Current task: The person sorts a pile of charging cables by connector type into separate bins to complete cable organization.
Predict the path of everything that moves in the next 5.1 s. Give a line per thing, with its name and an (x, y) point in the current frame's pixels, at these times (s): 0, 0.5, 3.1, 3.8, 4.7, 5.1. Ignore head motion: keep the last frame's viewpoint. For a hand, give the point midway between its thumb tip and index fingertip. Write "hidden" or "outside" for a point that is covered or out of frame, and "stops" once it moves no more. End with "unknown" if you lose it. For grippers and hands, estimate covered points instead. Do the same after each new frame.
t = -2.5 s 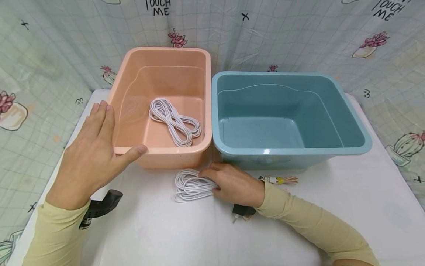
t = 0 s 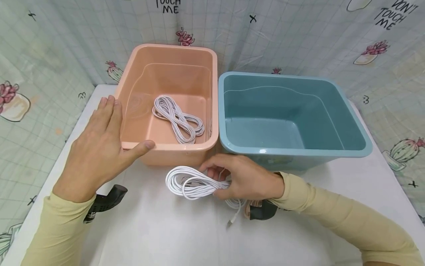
coiled white cable with a loose plug end: (211, 185) (212, 189) hidden (172, 72) (170, 77) (170, 82)

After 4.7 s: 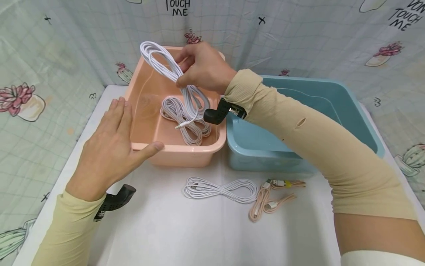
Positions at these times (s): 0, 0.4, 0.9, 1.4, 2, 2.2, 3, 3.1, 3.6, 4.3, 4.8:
coiled white cable with a loose plug end: (181, 81) (182, 85) (178, 96) (188, 117) stops
right hand: (174, 75) (177, 81) (176, 88) (175, 88) (179, 87) (181, 88) (185, 112) (186, 114) (191, 135) (202, 163) (205, 186)

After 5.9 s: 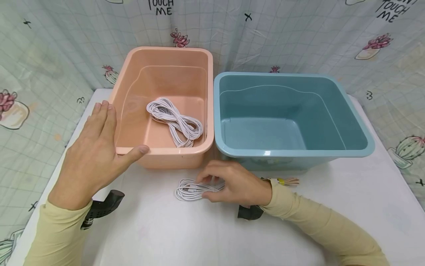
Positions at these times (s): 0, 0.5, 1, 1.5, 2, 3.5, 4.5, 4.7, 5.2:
coiled white cable: (211, 189) (211, 189) (212, 189) (213, 190) (214, 190) (211, 192) (206, 195) (205, 197) (202, 204)

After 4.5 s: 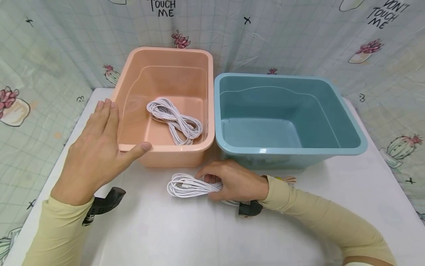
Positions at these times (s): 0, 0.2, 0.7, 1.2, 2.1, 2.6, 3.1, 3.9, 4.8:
coiled white cable: (210, 188) (209, 189) (209, 192) (211, 194) (215, 175) (213, 142) (206, 103) (193, 59) (179, 63)
right hand: (203, 188) (201, 189) (200, 194) (202, 195) (205, 177) (205, 144) (199, 104) (185, 58) (172, 62)

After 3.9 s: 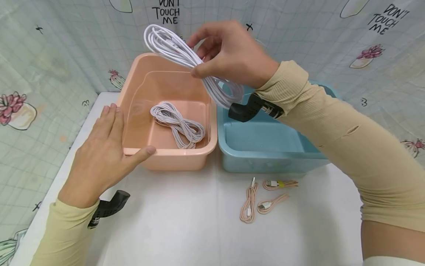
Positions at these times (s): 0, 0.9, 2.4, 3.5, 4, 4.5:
coiled white cable: (197, 64) (182, 67) (191, 121) stops
right hand: (189, 63) (176, 67) (169, 78) (222, 111) (247, 172) (249, 190)

